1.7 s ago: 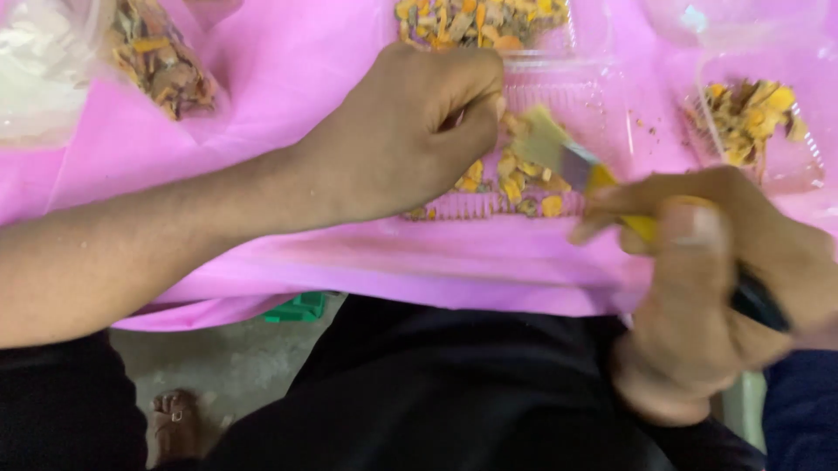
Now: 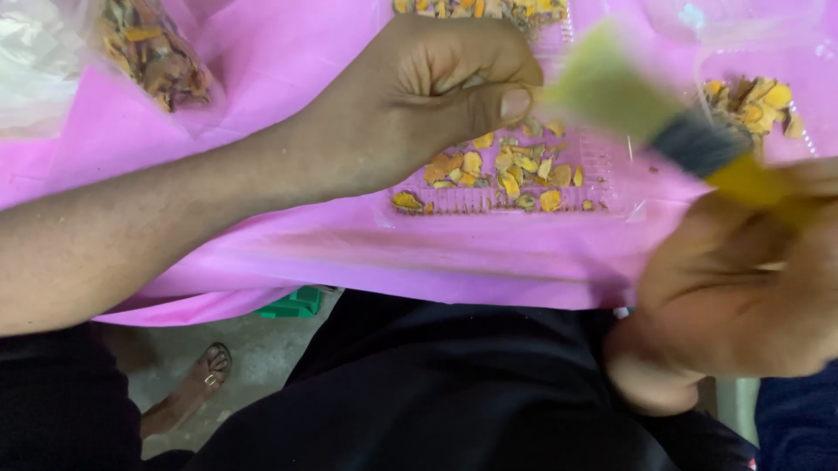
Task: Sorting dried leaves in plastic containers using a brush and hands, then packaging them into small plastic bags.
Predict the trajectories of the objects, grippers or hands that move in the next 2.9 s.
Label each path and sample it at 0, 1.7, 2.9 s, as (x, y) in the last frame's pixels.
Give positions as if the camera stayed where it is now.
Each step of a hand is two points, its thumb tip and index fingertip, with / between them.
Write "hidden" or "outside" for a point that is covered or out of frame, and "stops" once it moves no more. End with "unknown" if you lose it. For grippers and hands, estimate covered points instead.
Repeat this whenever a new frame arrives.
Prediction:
yellow-handled paintbrush: (740, 177) (731, 129) (619, 137)
left hand: (531, 93)/(509, 123) (460, 193)/(454, 178) (429, 172)/(436, 179)
right hand: (800, 164)/(818, 202) (762, 189)/(704, 165) (602, 169)/(584, 169)

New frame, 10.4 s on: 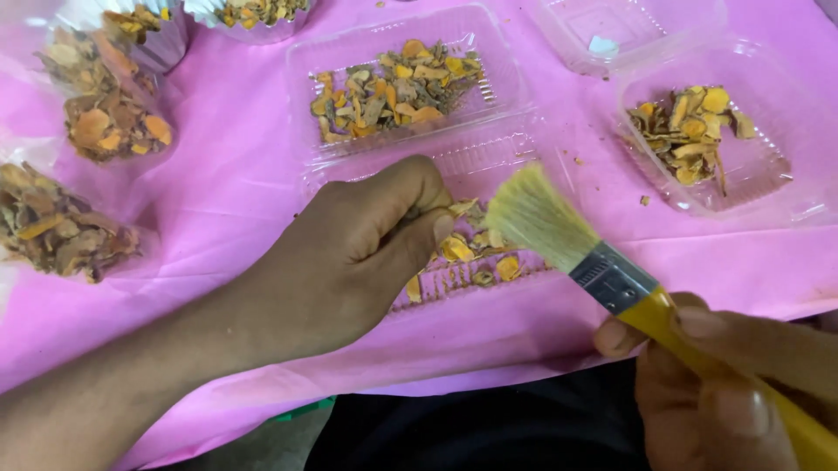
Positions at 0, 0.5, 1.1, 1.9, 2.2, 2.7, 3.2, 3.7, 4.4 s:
yellow-handled paintbrush: (661, 321) (598, 315) (532, 207) outside (578, 238) (622, 306) (621, 304) (565, 289) (503, 167)
thin pale dried slice: (461, 207) (452, 187) (470, 224) hidden hidden hidden hidden hidden hidden
yellow dried slice: hidden hidden hidden hidden (424, 279) (435, 227) (428, 195) (416, 159) (455, 194)
left hand: (448, 218)/(419, 248) (441, 202)/(424, 238) (460, 221)/(455, 270) (389, 295)/(383, 280) (407, 290)/(425, 289) (432, 229)/(397, 258) (423, 205)/(416, 227) (404, 180)/(419, 181) (431, 202)/(461, 217)
right hand: (718, 298)/(660, 290) (629, 343)/(591, 303) (471, 257)/(480, 211) (755, 154)/(755, 160) (576, 276)/(539, 260) (638, 288)/(615, 231) (683, 290)/(596, 301) (619, 325)/(577, 268) (430, 247)/(452, 148)

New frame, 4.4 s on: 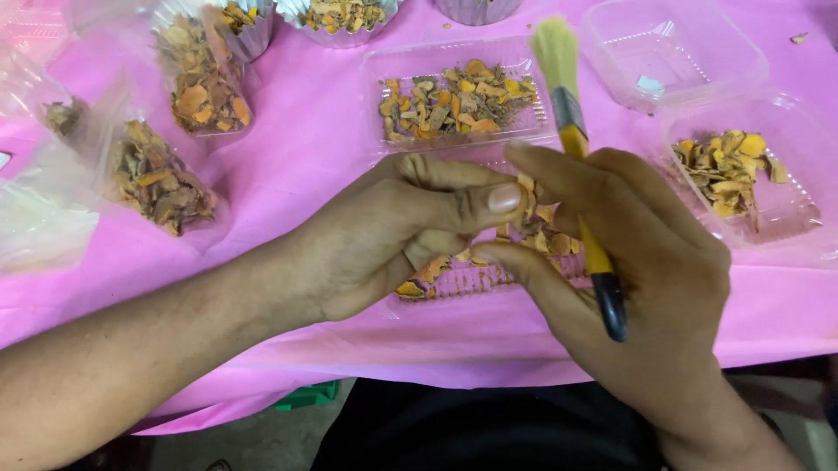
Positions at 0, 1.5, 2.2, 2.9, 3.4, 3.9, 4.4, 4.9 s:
yellow-handled paintbrush: (579, 170) hidden (791, 275) (654, 262) (652, 269) (701, 275) (656, 285) (594, 272)
curved orange dried slice: hidden hidden (483, 279) (483, 279) (491, 259) (488, 204) (477, 201) (523, 282)
left hand: (506, 195)/(527, 213) (377, 261)/(399, 270) (475, 226)/(409, 238) (468, 269)/(445, 282) (466, 251)/(429, 275) (452, 234)/(433, 244) (455, 230)/(434, 243) (508, 300)/(493, 301)

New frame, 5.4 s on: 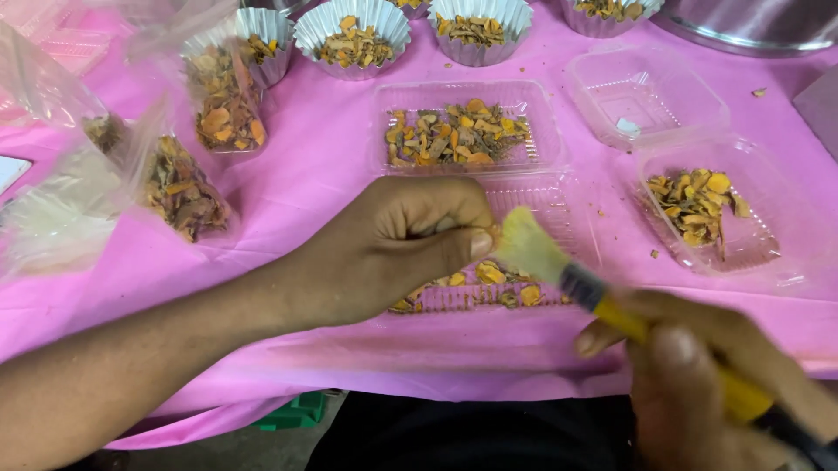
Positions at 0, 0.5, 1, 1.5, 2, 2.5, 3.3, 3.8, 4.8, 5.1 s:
yellow-handled paintbrush: (635, 327) (728, 229) (779, 181) (639, 324) (571, 327) (558, 288) (699, 327) (607, 330) (766, 191) (565, 255)
small brown dried slice: hidden hidden hidden (452, 249) (463, 227) (513, 276) hidden hidden hidden hidden
small orange dried slice: hidden hidden hidden hidden hidden hidden (497, 239) (482, 210) hidden hidden
left hand: (490, 238)/(469, 266) (481, 277)/(486, 264) (413, 290)/(386, 300) (416, 262)/(386, 260) (454, 228)/(407, 240) (488, 282)/(489, 299) (487, 244)/(449, 263) (477, 218)/(464, 251) (476, 268)/(461, 285) (508, 267)/(489, 295)
right hand: (676, 324)/(612, 309) (679, 247)/(695, 250) (778, 244)/(742, 229) (704, 338)/(661, 282) (589, 334)/(555, 295) (524, 297)/(544, 282) (733, 315)/(692, 343) (632, 341)/(598, 308) (767, 259)/(714, 228) (525, 287)/(538, 260)

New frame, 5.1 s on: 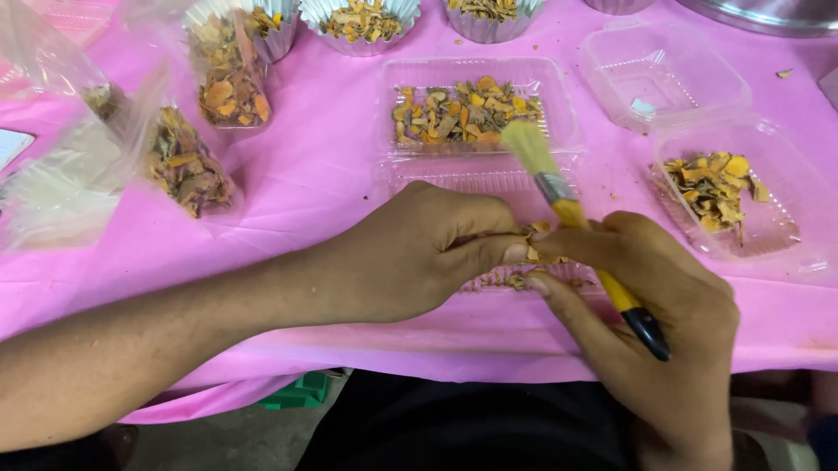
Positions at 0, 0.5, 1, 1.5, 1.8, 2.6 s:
yellow-handled paintbrush: (583, 235) (608, 229) (646, 201) (573, 197) (575, 223) (677, 294)
round yellow dried slice: hidden (524, 249) (521, 250) (521, 250) (521, 246) (494, 217)
left hand: (522, 248)/(501, 278) (516, 258)/(506, 278) (505, 234)/(483, 247) (489, 246)/(474, 266) (501, 244)/(497, 264) (477, 211)/(427, 224)
right hand: (540, 269)/(554, 240) (558, 258)/(584, 250) (592, 217)/(611, 213) (540, 260)/(516, 240) (533, 254)/(524, 242) (771, 329)/(705, 264)

